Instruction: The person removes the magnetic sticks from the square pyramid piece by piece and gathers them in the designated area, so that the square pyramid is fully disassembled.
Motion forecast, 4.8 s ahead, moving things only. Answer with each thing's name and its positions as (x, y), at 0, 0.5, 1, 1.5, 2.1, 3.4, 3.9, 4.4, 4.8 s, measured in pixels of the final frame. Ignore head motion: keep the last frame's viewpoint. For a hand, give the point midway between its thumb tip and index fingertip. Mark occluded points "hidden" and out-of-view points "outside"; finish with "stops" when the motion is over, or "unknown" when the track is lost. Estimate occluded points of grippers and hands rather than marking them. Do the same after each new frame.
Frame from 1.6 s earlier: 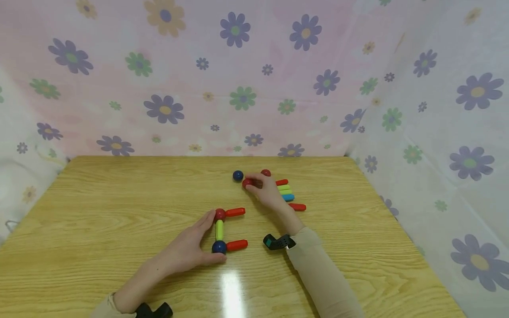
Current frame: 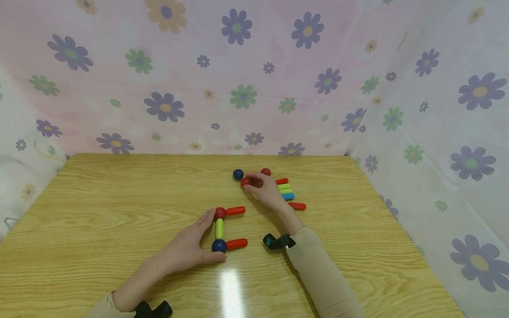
red magnetic stick: (235, 210) (235, 210) (235, 210) (235, 210) (235, 210) (237, 214) (238, 213) (240, 213) (245, 205)
right hand: (249, 181) (249, 181) (251, 179) (246, 174) (235, 207) (230, 217) (230, 217) (232, 218) (238, 209)

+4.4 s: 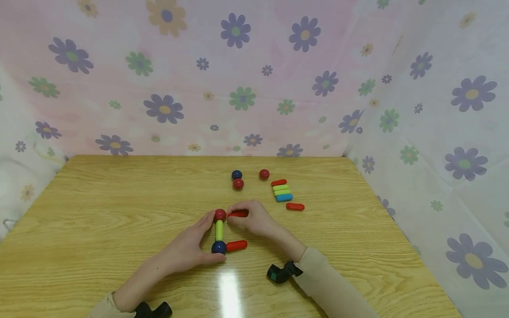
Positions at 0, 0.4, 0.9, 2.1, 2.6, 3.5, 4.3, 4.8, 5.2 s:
red magnetic stick: (239, 214) (244, 206) (285, 202) (291, 213) stops
right hand: (231, 219) (237, 209) (280, 203) (294, 213) (292, 215) (294, 213) (259, 213) (239, 240) (234, 247)

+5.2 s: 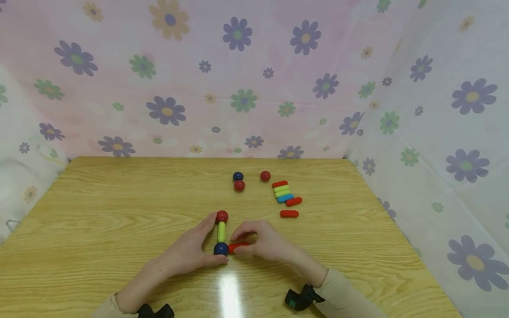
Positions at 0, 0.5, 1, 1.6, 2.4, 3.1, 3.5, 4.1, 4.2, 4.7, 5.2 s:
red magnetic stick: (239, 247) (238, 248) (239, 245) (240, 244) (240, 245) (282, 218) stops
right hand: (235, 248) (233, 253) (232, 251) (231, 252) (232, 252) (279, 221) (281, 222) (281, 224) (281, 224) stops

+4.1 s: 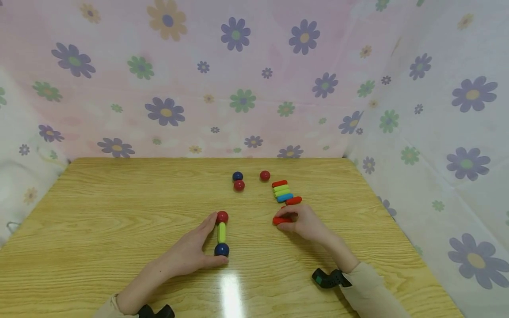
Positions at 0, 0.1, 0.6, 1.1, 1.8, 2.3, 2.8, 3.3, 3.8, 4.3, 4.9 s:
red magnetic ball: (223, 217) (223, 217) (223, 217) (223, 217) (223, 217) (230, 219) (248, 226) (247, 234) stops
yellow-green magnetic stick: (222, 232) (222, 232) (222, 232) (222, 232) (222, 232) (227, 234) (234, 235) stops
dark blue magnetic ball: (222, 251) (222, 251) (222, 251) (222, 251) (222, 251) (221, 252) (219, 244) (212, 238) stops
right hand: (281, 224) (281, 224) (282, 222) (283, 220) (229, 215) (232, 218) (248, 229) (244, 239) stops

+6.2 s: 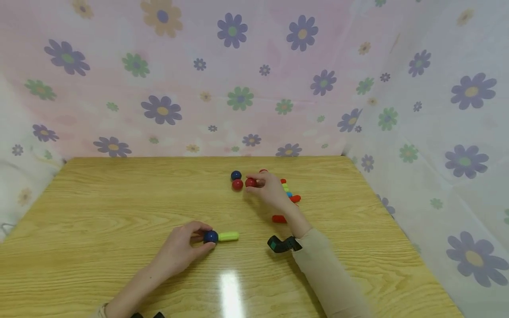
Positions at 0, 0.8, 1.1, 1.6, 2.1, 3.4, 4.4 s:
right hand: (251, 182) (253, 186) (254, 184) (254, 185) (254, 184) (225, 233) (221, 241)

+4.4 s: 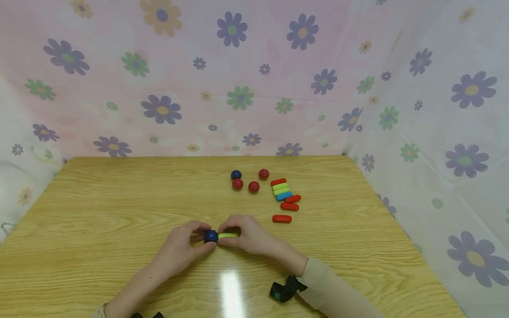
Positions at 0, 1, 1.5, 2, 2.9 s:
yellow-green magnetic stick: (228, 236) (254, 231) (271, 226) (275, 222) (276, 222)
dark blue magnetic ball: (211, 237) (211, 236) (216, 220) (221, 195) hidden
left hand: (218, 238) (218, 238) (224, 221) (225, 195) unknown
right hand: (221, 241) (248, 236) (267, 230) (271, 225) (272, 224)

